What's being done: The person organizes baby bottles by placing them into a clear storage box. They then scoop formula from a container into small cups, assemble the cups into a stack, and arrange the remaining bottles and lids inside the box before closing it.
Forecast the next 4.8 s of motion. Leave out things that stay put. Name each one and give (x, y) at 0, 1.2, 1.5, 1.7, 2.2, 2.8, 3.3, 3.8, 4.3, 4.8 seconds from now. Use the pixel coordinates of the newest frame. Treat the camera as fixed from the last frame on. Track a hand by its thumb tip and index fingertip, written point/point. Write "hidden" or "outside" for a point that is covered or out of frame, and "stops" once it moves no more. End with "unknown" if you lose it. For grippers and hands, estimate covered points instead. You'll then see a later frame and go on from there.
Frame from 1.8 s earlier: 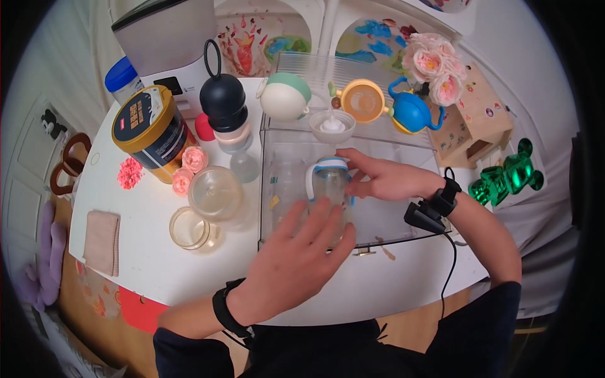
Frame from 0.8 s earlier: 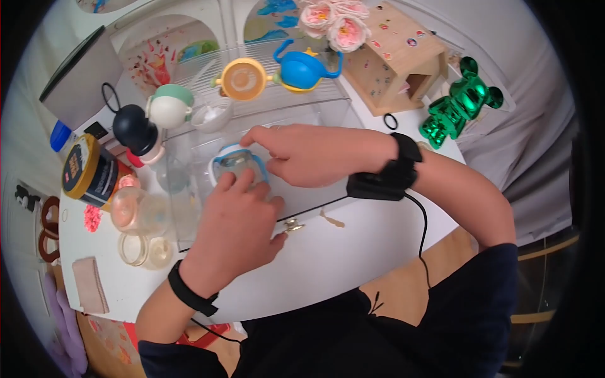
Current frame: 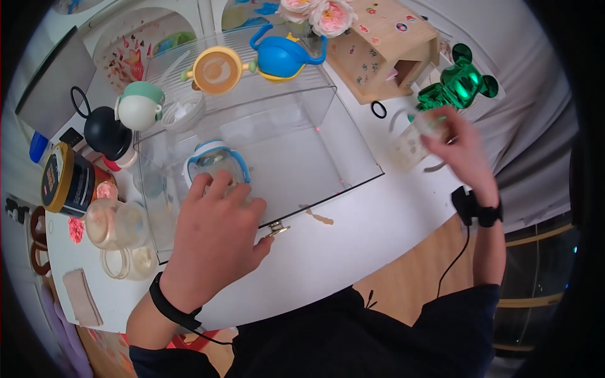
baby bottle with blue and white handles: (217, 168) (217, 177) (225, 212) stops
small baby bottle with white handles: (416, 142) (266, 184) (258, 178) (254, 169) (248, 169) (252, 174) (253, 174) (256, 187) (259, 200) (260, 200)
left hand: (260, 239)/(249, 217) (249, 245)/(251, 203) (252, 235)/(269, 188) (266, 225)/(273, 196) (272, 226)/(274, 211) (303, 224)/(280, 219) (310, 224)/(280, 219) (317, 238)/(283, 239) (323, 251)/(287, 255) (320, 247)/(294, 246)
right hand: (422, 140)/(435, 119) (248, 162)/(260, 155) (255, 163)/(258, 149) (260, 163)/(255, 150) (249, 141)/(251, 123) (255, 110)/(289, 106) (261, 112)/(285, 102) (257, 104)/(273, 95) (255, 103)/(271, 95) (134, 226)/(100, 188)

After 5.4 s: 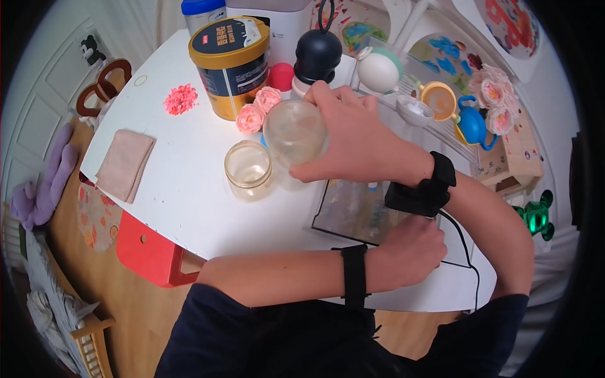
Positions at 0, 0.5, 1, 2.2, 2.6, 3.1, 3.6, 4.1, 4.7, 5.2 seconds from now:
small baby bottle with white handles: (412, 207) (412, 207) (413, 209) (412, 208) (408, 223) stops
tall frosted clear bottle: (295, 140) (351, 73) (486, 189) (444, 228) stops
short wide amber bottle: (249, 171) (249, 171) (249, 171) (249, 171) (249, 171) (244, 167) (397, 166) (434, 181) (426, 188) (427, 188)
left hand: (431, 264)/(418, 255) (431, 267)/(415, 257) (431, 269)/(407, 256) (421, 268)/(405, 254) (338, 205)/(354, 185) (245, 192)/(231, 150) (401, 209)/(428, 118) (426, 187)/(444, 167) (430, 194)/(437, 174) (434, 194)/(443, 177)
right hand: (301, 174)/(307, 110) (348, 125)/(361, 37) (473, 205)/(501, 169) (469, 236)/(471, 200) (453, 259)/(461, 220) (453, 239)/(459, 205) (450, 225)/(456, 190) (454, 227)/(463, 193) stops

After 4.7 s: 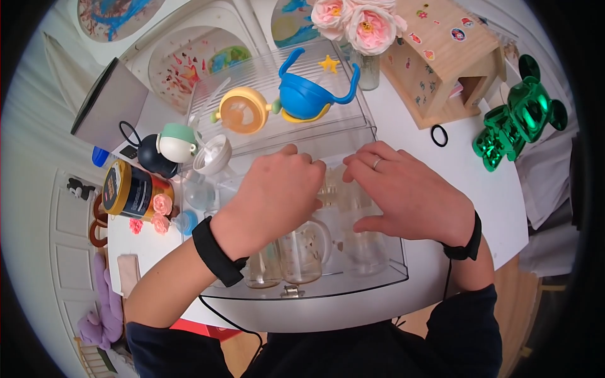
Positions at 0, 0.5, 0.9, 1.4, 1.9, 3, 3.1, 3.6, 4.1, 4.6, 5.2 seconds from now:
short wide amber bottle: (326, 187) (327, 187) (302, 185) stops
blue and yellow lid with handles: (305, 98) (305, 98) (305, 98) (309, 101) (276, 62) (171, 225) (184, 223) (207, 212) (207, 202) (213, 194) (214, 190)
left hand: (312, 204)/(310, 177) (313, 203)/(317, 176) (213, 120)/(207, 95) (279, 124)/(313, 76) (209, 144)/(201, 15) (166, 254)/(172, 204) (176, 251)/(188, 206) (195, 237)/(214, 188) (191, 228)/(202, 182) (202, 218)/(203, 171) (218, 214)/(205, 171)
right hand: (361, 223)/(358, 179) (361, 223)/(358, 179) (361, 222)/(360, 181) (362, 222)/(356, 181) (357, 223)/(351, 184) (356, 222)/(346, 185) stops

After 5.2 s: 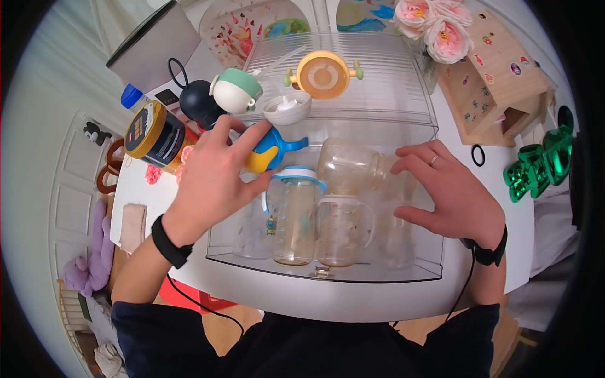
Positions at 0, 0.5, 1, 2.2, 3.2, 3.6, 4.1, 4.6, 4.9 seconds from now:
green and white straw lid: (235, 91) (235, 91) (235, 91) (235, 91) (225, 73) (95, 194) (238, 226) (164, 232) (258, 178)
left hand: (263, 177)/(264, 126) (252, 170)/(257, 137) (261, 165)/(271, 139) (266, 122)/(253, 72) (242, 89)/(214, 51) (109, 213)/(74, 118) (246, 249)/(232, 195) (170, 253)/(175, 171) (283, 172)/(243, 149)

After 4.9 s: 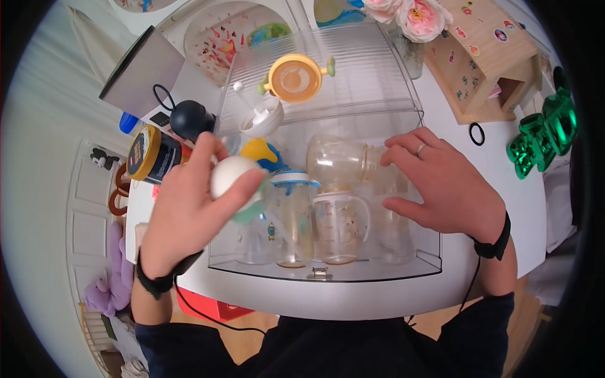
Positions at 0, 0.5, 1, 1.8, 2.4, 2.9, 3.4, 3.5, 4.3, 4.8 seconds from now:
green and white straw lid: (239, 187) (315, 171) (373, 145) (381, 140) (373, 139) (388, 136) (364, 136) (365, 136) (384, 141) (382, 128)
left hand: (259, 179)/(224, 162) (337, 131)/(309, 144) (393, 153)/(352, 130) (363, 152)/(358, 135) (347, 162)/(339, 135) (346, 179)/(348, 147) (344, 178)/(337, 152) (348, 171)/(347, 141) (353, 154)/(368, 125) (358, 152)/(375, 120)
right hand: (393, 200)/(395, 166) (409, 185)/(399, 142) (431, 162)/(426, 144) (422, 172)/(427, 148) (401, 167)/(413, 140) (406, 154)/(412, 128) (393, 161)/(397, 137) (395, 158)/(398, 137) (398, 162)/(393, 140) (396, 156)/(401, 147)

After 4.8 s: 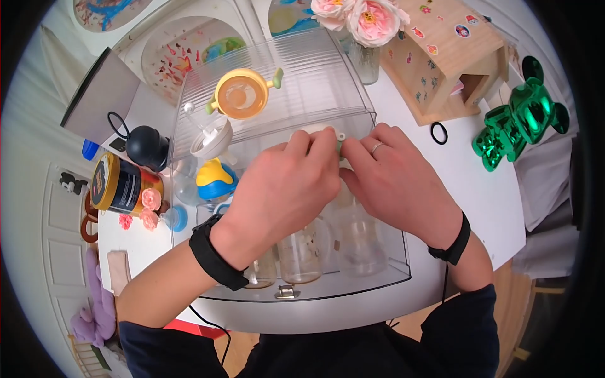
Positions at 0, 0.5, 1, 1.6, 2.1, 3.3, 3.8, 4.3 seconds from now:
green and white straw lid: (335, 141) (315, 148) (314, 149) (314, 149) (314, 149) hidden hidden hidden
white lid with nipple and straw: (212, 138) (212, 138) (212, 138) (205, 133) (200, 135) (187, 141) stops
orange lid with green-tipped handles: (241, 94) (241, 94) (241, 94) (241, 94) (241, 94) (212, 173) (240, 185) (247, 182)
left hand: (309, 169)/(325, 135) (294, 176)/(293, 155) (209, 166)/(190, 121) (201, 157)/(190, 118) (187, 158)/(179, 139) (176, 157)/(171, 142) (176, 159)/(171, 145) (179, 162)/(171, 150)
right hand: (350, 170)/(355, 160) (349, 166)/(354, 154) (351, 164)/(347, 144) (350, 168)/(337, 130) (304, 119)/(287, 79) (212, 197)/(209, 145) (215, 193)/(267, 170) (222, 184)/(270, 164)

